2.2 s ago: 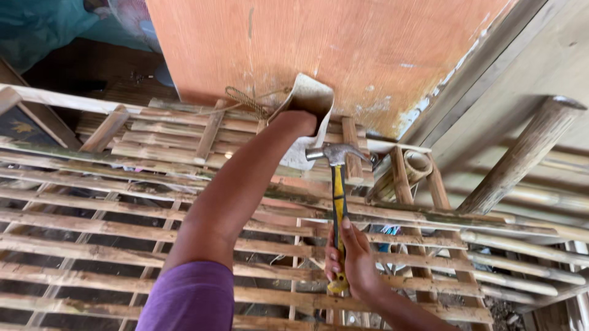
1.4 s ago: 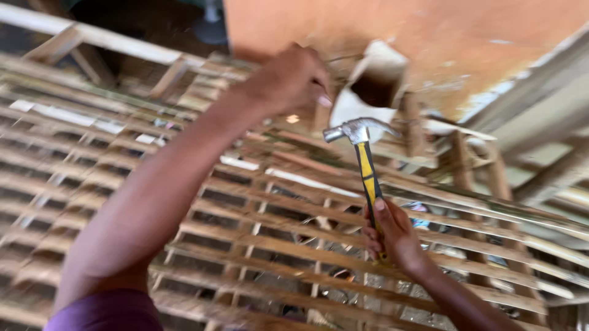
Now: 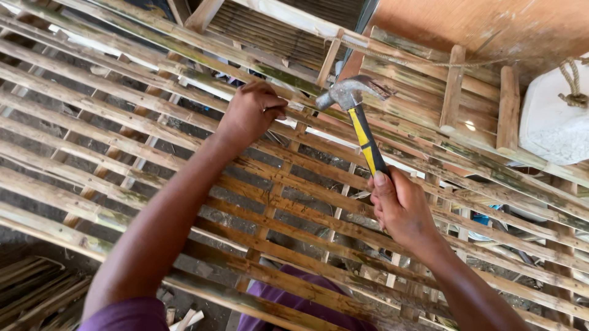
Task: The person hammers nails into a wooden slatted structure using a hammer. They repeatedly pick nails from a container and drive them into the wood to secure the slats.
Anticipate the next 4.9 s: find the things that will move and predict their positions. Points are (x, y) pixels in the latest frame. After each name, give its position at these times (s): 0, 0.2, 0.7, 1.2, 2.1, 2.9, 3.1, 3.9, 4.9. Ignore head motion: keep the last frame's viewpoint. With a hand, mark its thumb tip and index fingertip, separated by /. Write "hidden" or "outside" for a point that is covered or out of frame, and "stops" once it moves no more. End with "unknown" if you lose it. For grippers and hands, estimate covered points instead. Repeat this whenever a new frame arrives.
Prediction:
claw hammer with yellow and black handle: (365, 143) (412, 131) (499, 127) (358, 123) (505, 186) (506, 175) (508, 173) (363, 130) (282, 77)
left hand: (285, 111)/(287, 106) (284, 113)/(286, 106) (283, 110)/(286, 105) (285, 104)/(287, 98) (534, 72)/(531, 71) (551, 66)/(554, 61) (579, 58)/outside (265, 51)/(271, 45) (223, 80)/(227, 75)
right hand: (382, 181)/(377, 194) (412, 173)/(398, 183) (404, 149)/(389, 155) (379, 156)/(385, 171) (508, 210)/(481, 218) (509, 196)/(478, 206) (511, 195)/(481, 204) (378, 159)/(368, 176) (292, 113)/(300, 128)

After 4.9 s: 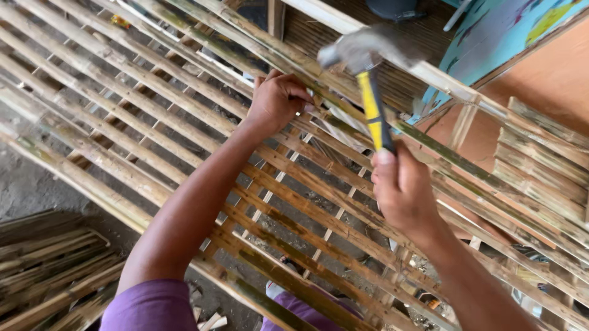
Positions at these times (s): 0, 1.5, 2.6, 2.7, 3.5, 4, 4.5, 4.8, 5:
claw hammer with yellow and black handle: (374, 115) (382, 79) outside outside outside (432, 140) (307, 89) (317, 98) (336, 74)
left hand: (309, 104)/(313, 101) (290, 86)/(296, 83) outside outside outside (362, 57)/(369, 54) (245, 42)/(253, 43) (269, 65)/(273, 66) (269, 71)/(274, 69)
right hand: (376, 148)/(375, 162) (381, 124)/(375, 138) outside outside outside (444, 168)/(426, 186) (317, 108)/(325, 132) (329, 125)/(331, 145) (341, 114)/(337, 134)

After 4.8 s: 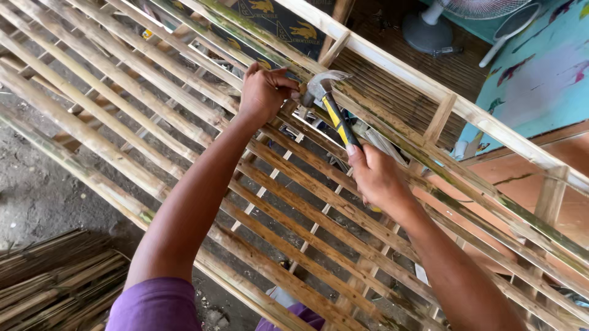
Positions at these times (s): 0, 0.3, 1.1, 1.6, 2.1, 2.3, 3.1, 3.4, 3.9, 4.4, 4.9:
claw hammer with yellow and black handle: (341, 125) (361, 107) (350, 121) (411, 105) (345, 107) (431, 53) (545, 258) outside outside outside outside
left hand: (295, 91)/(298, 93) (295, 97)/(300, 96) (293, 93)/(295, 87) (287, 95)/(292, 93) (286, 88)/(295, 90) (281, 83)/(294, 88) (422, 145)/(438, 147) outside outside outside outside
right hand: (352, 151)/(353, 169) (366, 143)/(361, 161) (363, 150)/(359, 168) (393, 137)/(377, 152) (381, 119)/(374, 138) (403, 107)/(384, 123) (564, 295)/(537, 306) outside outside outside outside

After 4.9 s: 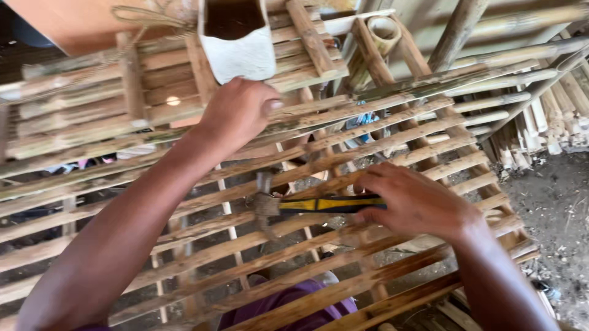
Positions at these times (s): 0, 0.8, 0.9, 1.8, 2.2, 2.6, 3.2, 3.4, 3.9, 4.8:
white plastic nail container with rope handle: (237, 39) (237, 39) (237, 39) (237, 39) (237, 39) (237, 39) (225, 47) (132, 72) outside outside
small bamboo slat panel: (170, 83) (170, 83) (170, 83) (170, 83) (170, 83) (170, 83) (170, 83) (170, 83) (170, 83) (193, 93)
long green-streaked bamboo strip: (290, 112) (311, 107) (306, 111) (328, 97) (292, 112) stops
left hand: (275, 102)/(272, 108) (263, 105)/(261, 97) (260, 105)/(259, 94) (280, 107)/(285, 107) (275, 108)/(285, 103) (266, 104)/(275, 101) (111, 66)/(118, 63) outside outside (162, 179)/(173, 175)
right hand: (356, 210)/(354, 182) (414, 86)/(407, 80) (413, 87)/(406, 77) (465, 56)/(477, 46) (342, 78)/(342, 63) (324, 82)/(328, 81) (238, 68)/(233, 53) (139, 83)/(110, 62) outside (210, 95)/(227, 87)

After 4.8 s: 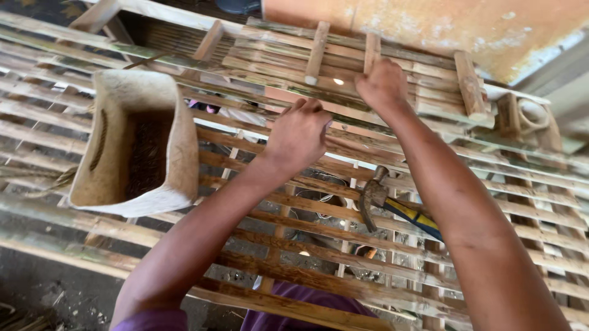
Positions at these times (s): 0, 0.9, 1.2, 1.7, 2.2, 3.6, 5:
claw hammer with yellow and black handle: (405, 211) hidden hidden hidden hidden (500, 267) outside
small bamboo slat panel: (354, 69) (518, 265) outside outside outside hidden hidden
left hand: (309, 122)/(319, 123) outside outside outside outside (549, 244)/(552, 252) (489, 217)/(498, 213)
right hand: (363, 77)/(378, 78) outside outside outside outside outside outside

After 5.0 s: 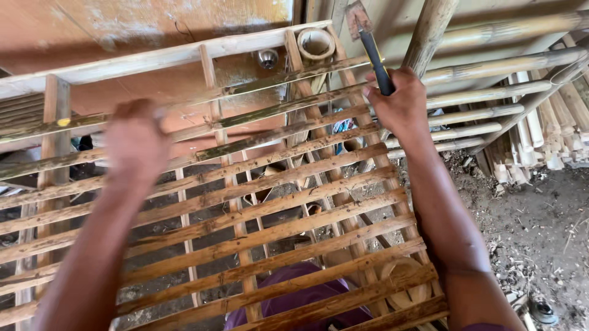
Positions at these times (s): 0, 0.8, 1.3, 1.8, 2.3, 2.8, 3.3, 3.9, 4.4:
claw hammer with yellow and black handle: (375, 60) (398, 68) (439, 71) (447, 94) (419, 112) (419, 110) (467, 81) (433, 95) (182, 125)
left hand: (156, 118)/(162, 109) (296, 92)/(305, 95) (365, 86)/(370, 84) (367, 88)/(371, 90) (346, 108)/(349, 108) (344, 107)/(354, 105) (345, 100)/(353, 101) (344, 100)/(354, 101) (98, 151)/(101, 136)
right hand: (369, 87)/(373, 78) (379, 95)/(380, 93) (431, 100)/(429, 96) (461, 124)/(452, 133) (442, 141)/(439, 156) (448, 144)/(446, 156) (474, 108)/(466, 124) (450, 132)/(445, 140) (215, 166)/(201, 158)

